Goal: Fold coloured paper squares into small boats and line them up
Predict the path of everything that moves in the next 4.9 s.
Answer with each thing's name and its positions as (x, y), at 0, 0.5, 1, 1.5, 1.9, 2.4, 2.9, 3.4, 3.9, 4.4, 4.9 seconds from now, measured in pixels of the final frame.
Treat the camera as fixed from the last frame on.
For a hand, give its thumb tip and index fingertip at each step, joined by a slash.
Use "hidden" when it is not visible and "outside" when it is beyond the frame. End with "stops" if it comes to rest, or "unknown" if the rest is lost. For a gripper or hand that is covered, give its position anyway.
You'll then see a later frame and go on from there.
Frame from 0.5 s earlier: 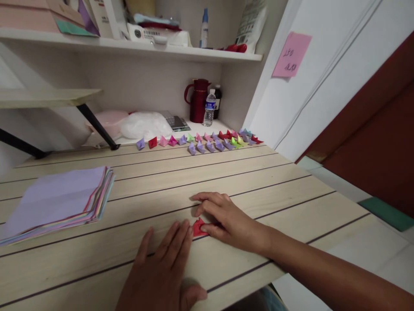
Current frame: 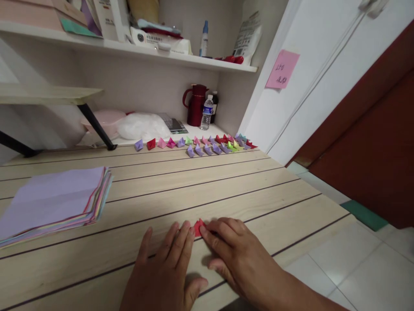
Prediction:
red paper boat: (197, 230) (198, 229) (201, 274) (246, 249) (230, 242) (219, 274) (211, 271) (217, 262) (213, 272) (215, 281) (211, 278)
left hand: (195, 277)/(197, 236) (199, 277)/(199, 238) outside/(199, 277) unknown
right hand: (206, 264)/(199, 233) (204, 299)/(200, 237) outside/(204, 272) (247, 252)/(240, 252) (232, 254)/(225, 249) (251, 284)/(232, 275) (238, 287)/(222, 271) outside/(220, 268) (241, 283)/(227, 255) (233, 277)/(231, 284) (223, 273)/(227, 279)

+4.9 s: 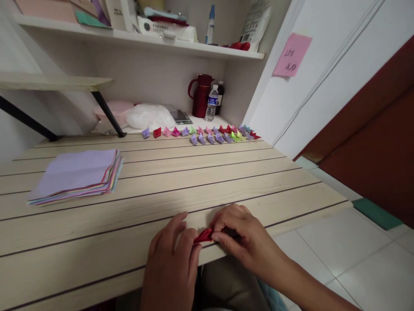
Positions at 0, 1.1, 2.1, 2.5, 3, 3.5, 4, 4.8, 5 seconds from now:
red paper boat: (204, 237) (203, 230) (203, 224) (203, 221) (202, 221) (201, 221) (208, 216) stops
left hand: (191, 241)/(197, 237) (185, 239)/(195, 236) (191, 229)/(197, 225) (194, 228)/(198, 224) (196, 234)/(199, 230) (196, 230)/(199, 228) (195, 229)/(202, 226) (184, 230)/(188, 215) (183, 229)/(185, 220)
right hand: (214, 234)/(217, 238) (208, 225)/(208, 229) (209, 224)/(205, 226) (207, 221)/(207, 223) (208, 220)/(207, 221) (210, 219)/(208, 220) (228, 215)/(225, 207) (226, 209)/(222, 204) (227, 203)/(223, 202)

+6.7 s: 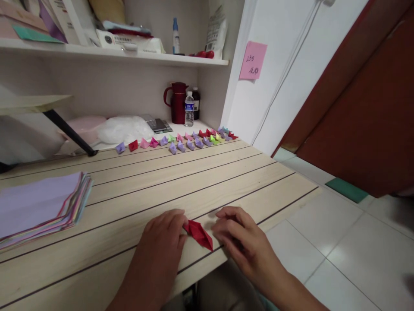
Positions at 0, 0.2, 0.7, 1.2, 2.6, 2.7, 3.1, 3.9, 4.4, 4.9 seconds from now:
red paper boat: (199, 234) (202, 230) (198, 230) (199, 227) (199, 228) (199, 228) (198, 227) (198, 223) (193, 219) (187, 177)
left hand: (178, 237)/(189, 224) (183, 242)/(191, 231) (182, 237)/(189, 236) (183, 238)/(190, 229) (182, 240)/(186, 239) (181, 239)/(186, 235) (182, 240)/(185, 237) (161, 186)/(163, 187) (166, 193)/(168, 196) (161, 192)/(166, 194)
right hand: (223, 237)/(214, 235) (217, 253)/(211, 228) (215, 231)/(210, 230) (218, 228)/(209, 213) (208, 212)/(216, 225) (207, 212)/(216, 226) (212, 205)/(222, 223) (219, 208)/(204, 201) (206, 208)/(203, 215) (198, 196)/(193, 187)

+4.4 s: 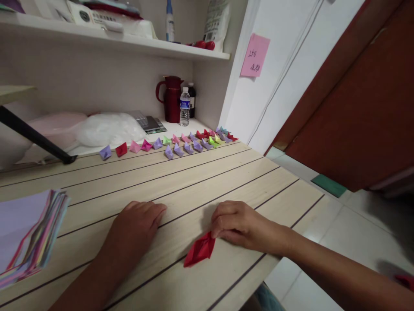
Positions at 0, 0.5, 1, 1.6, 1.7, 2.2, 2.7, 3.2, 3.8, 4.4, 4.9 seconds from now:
red paper boat: (201, 250) (184, 187) (180, 189) (175, 187) (165, 181) (142, 156) stops
left hand: (164, 212)/(166, 213) (157, 211)/(164, 211) (158, 211)/(166, 209) (157, 211)/(164, 213) (156, 212)/(163, 215) (154, 215)/(164, 212) stops
right hand: (218, 237)/(213, 243) (203, 214)/(197, 204) (189, 210)/(192, 201) (193, 196)/(192, 200) (185, 191)/(184, 195) (158, 166)/(159, 168) (158, 164)/(158, 165) (159, 164)/(159, 163) (171, 161)/(170, 162) (164, 163)/(161, 159) (164, 163)/(159, 158)

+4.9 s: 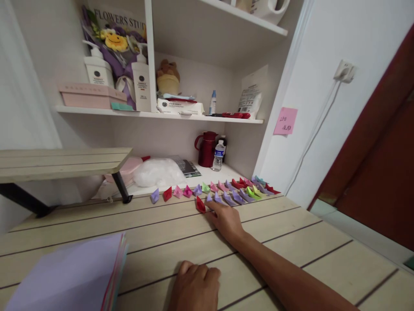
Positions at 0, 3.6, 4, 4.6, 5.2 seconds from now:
lilac paper square: (74, 273) (93, 268) (130, 220) outside outside
right hand: (211, 213)/(205, 206) (74, 302)/(108, 299) (139, 211)/(143, 227) outside unknown

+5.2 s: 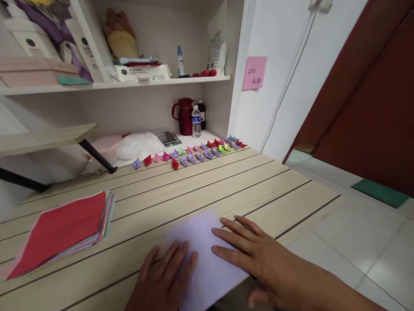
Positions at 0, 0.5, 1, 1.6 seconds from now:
lilac paper square: (204, 259) (190, 264) (180, 247) (184, 248)
left hand: (191, 295)/(194, 256) (166, 297)/(158, 247) (160, 253)/(142, 227) (194, 295)/(186, 258)
right hand: (247, 310)/(215, 251) (224, 254)/(212, 218) (210, 228)/(205, 212) (212, 273)/(201, 251)

